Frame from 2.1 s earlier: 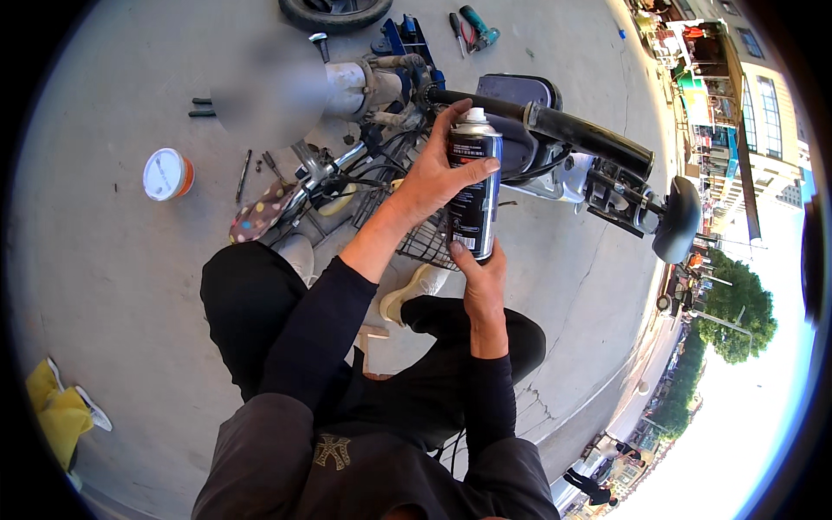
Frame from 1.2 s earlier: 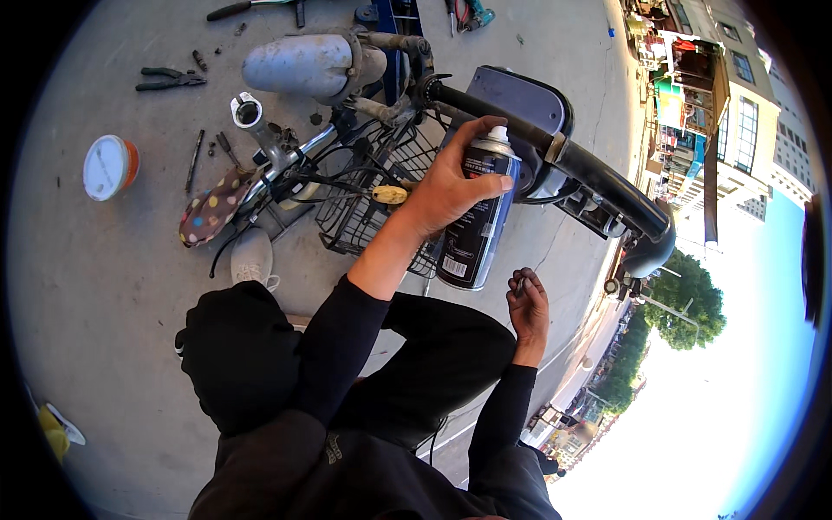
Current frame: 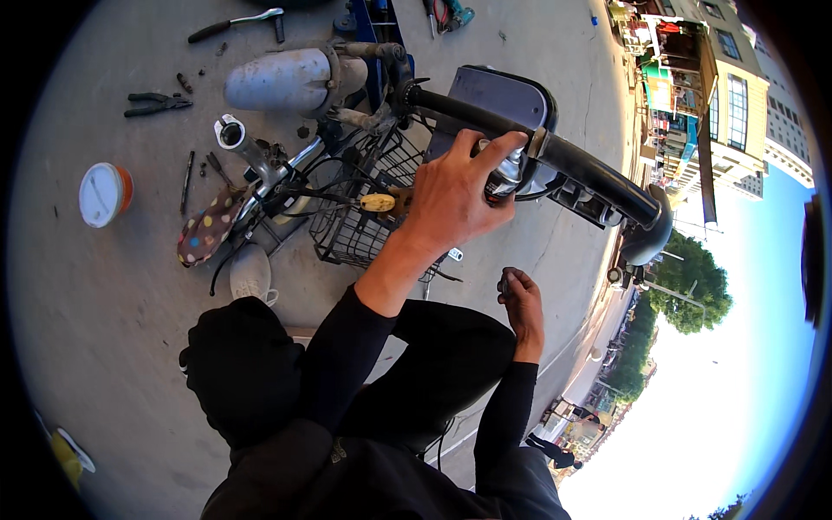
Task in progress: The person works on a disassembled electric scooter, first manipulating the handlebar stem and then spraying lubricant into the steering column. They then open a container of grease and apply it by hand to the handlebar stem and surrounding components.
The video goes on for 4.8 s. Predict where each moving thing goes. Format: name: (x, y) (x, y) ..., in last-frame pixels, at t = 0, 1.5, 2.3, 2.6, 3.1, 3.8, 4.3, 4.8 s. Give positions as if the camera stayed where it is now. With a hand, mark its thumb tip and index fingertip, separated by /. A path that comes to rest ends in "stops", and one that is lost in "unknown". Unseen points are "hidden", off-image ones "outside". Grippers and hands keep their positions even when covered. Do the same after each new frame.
black aerosol spray can: (501, 175) (486, 212) (482, 200) (481, 201) (485, 208) (484, 192) (480, 196) (486, 207)
left hand: (505, 190)/(511, 128) (519, 195)/(510, 137) (524, 169)/(506, 113) (524, 170)/(504, 114) (514, 190)/(502, 133) (519, 170)/(506, 110) (511, 175)/(497, 119) (512, 190)/(497, 135)

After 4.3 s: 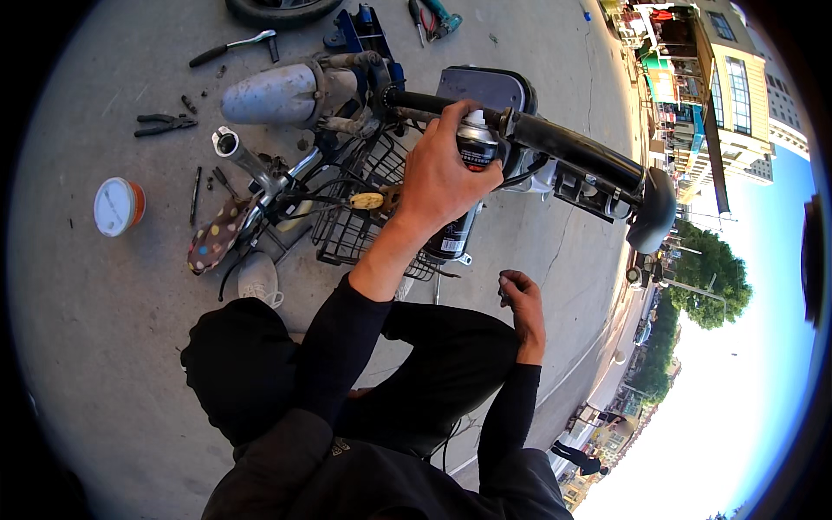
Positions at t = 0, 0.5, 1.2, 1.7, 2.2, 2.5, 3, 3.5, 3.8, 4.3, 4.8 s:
black aerosol spray can: (463, 186) (470, 197) (456, 181) (433, 186) (421, 218) (417, 284) (527, 280) (505, 273) (517, 264) (542, 299) (565, 272)
metal bearing ring: (504, 290) (505, 291) (503, 295) (507, 286) (513, 287) (531, 284) (590, 244) (590, 244) (577, 245) (561, 241) (588, 261)
left hand: (491, 163)/(471, 111) (496, 178)/(474, 126) (490, 153)/(470, 100) (463, 151)/(446, 103) (457, 194)/(437, 129) (448, 280)/(440, 218) (518, 308)/(547, 245) (501, 300)/(518, 240) (513, 285)/(535, 228) (565, 312)/(555, 243) (574, 274)/(584, 221)
right hand: (501, 279)/(499, 276) (501, 279)/(499, 276) (502, 282)/(500, 278) (497, 279)/(495, 273) (501, 291)/(510, 270) (529, 286)/(532, 267) (600, 250)/(590, 230) (602, 248)/(590, 229) (591, 247)/(583, 232) (580, 237)/(556, 231) (604, 284)/(594, 239)

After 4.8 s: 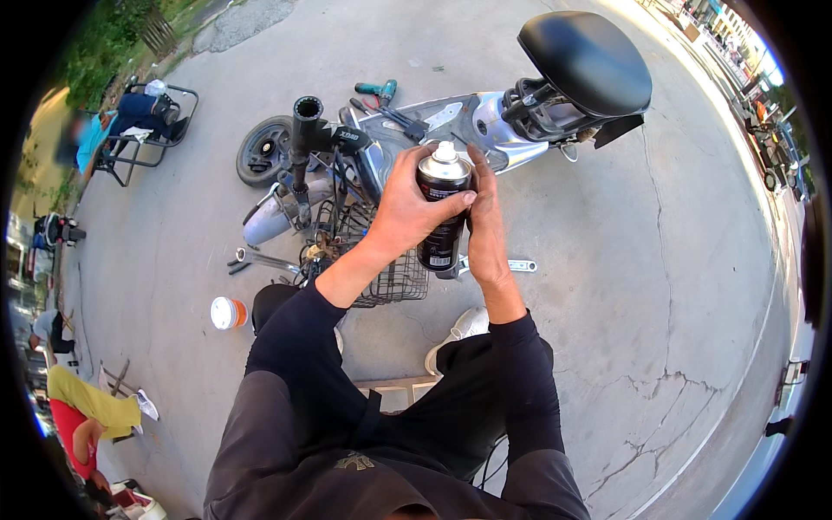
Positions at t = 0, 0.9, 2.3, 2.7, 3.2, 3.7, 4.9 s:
black aerosol spray can: (442, 208) (590, 198) (567, 223) (562, 223) (561, 223) stops
metal bearing ring: (469, 177) (558, 163) (558, 151) (570, 162) stops
left hand: (471, 202)/(435, 149) (558, 201)/(569, 162) (551, 133)/(564, 145) (566, 145)/(576, 157) (569, 148)/(577, 155) (567, 143)/(575, 144) (566, 147)/(571, 145)
right hand: (477, 183)/(476, 150) (566, 199)/(628, 175) (558, 189)/(599, 168) (559, 189)/(594, 171) (557, 189)/(593, 171) (552, 194)/(584, 173) (552, 192)/(585, 172)

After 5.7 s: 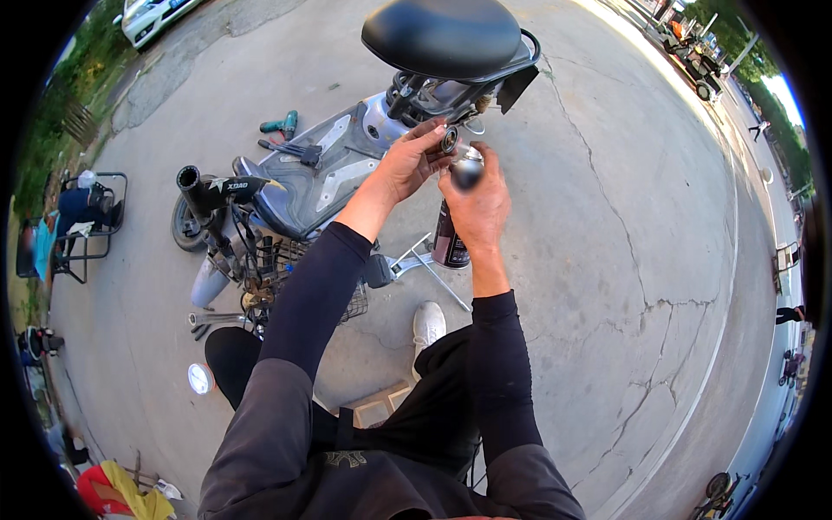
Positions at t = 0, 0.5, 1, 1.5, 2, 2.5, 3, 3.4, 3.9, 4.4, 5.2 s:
black aerosol spray can: (458, 211) (497, 211) (479, 201) (458, 202) (471, 188) (493, 278) (486, 277) (486, 277) (486, 277) hidden hidden
metal bearing ring: (449, 139) (439, 156) (385, 157) (363, 164) (381, 175) (323, 194) (363, 209) (433, 274) (446, 246) hidden hidden
left hand: (445, 125)/(450, 120) (431, 170)/(445, 152) (363, 150)/(391, 153) (344, 157)/(367, 161) (381, 178)/(373, 168) (313, 185)/(326, 191) (361, 207)/(370, 212) (430, 265)/(433, 272) (421, 281)/(419, 278) (358, 320)/(360, 297) (330, 506)/(324, 498)
right hand: (452, 170)/(484, 145) (495, 162)/(535, 144) (473, 161)/(513, 137) (450, 160)/(487, 132) (465, 152)/(510, 129) (491, 278)/(514, 264) (486, 281)/(510, 267) (429, 283)/(433, 260) (441, 251)/(449, 244) (446, 261)/(451, 258) (530, 284)/(544, 260)

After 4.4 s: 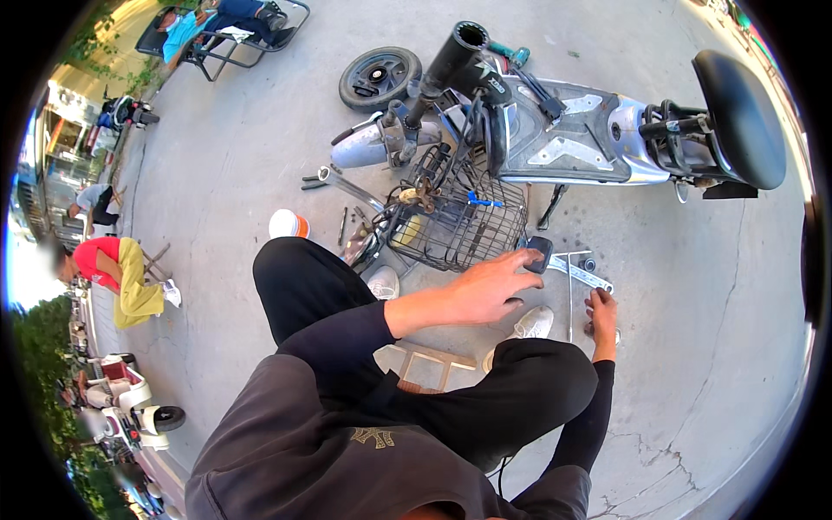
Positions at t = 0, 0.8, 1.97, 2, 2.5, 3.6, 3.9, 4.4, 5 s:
orange and white grease tub: (293, 226) (293, 226) (304, 224) (302, 226) (246, 226) (175, 22) outside (211, 45) (252, 169)
white plastic tub lid: (283, 225) (283, 225) (301, 229) (300, 231) (247, 245) (167, 72) (206, 28) (227, 65) (264, 164)
left hand: (518, 300)/(540, 284) (310, 404)/(311, 393) (311, 245)/(295, 211) (309, 244)/(294, 212) (245, 268)/(248, 221) (141, 92)/(161, 39) (176, 34)/outside (186, 66)/(226, 35) (261, 151)/(235, 173)
right hand: (592, 290)/(595, 289) (646, 374)/(668, 363) (359, 263)/(351, 227) (353, 261)/(348, 225) (294, 237)/(307, 271) (215, 47)/(220, 63) (243, 22)/(256, 33) (229, 103)/(259, 105) (263, 204)/(280, 193)

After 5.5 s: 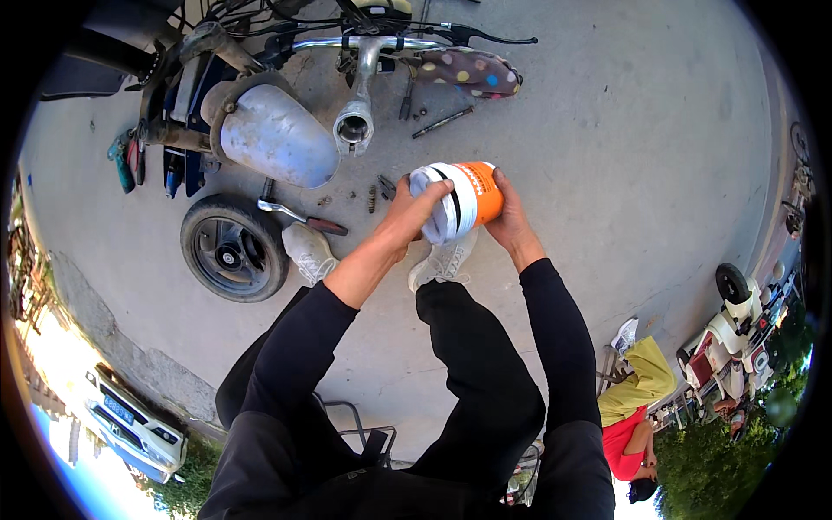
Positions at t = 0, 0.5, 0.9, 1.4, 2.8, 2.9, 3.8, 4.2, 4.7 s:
orange and white grease tub: (468, 198) (488, 168) (513, 151) (519, 158) stops
white plastic tub lid: (432, 205) (437, 184) (456, 162) (492, 226) (62, 200) (63, 201) (47, 190) (51, 178) (51, 182)
left hand: (454, 188)/(419, 178) (437, 167)/(449, 158) (443, 136)/(473, 143) (396, 216)/(503, 158) (26, 240)/(42, 149) (26, 240)/(40, 152) unknown
right hand: (498, 169)/(473, 165) (515, 143)/(494, 138) (534, 126)/(520, 123) (684, 131)/(675, 89) unknown

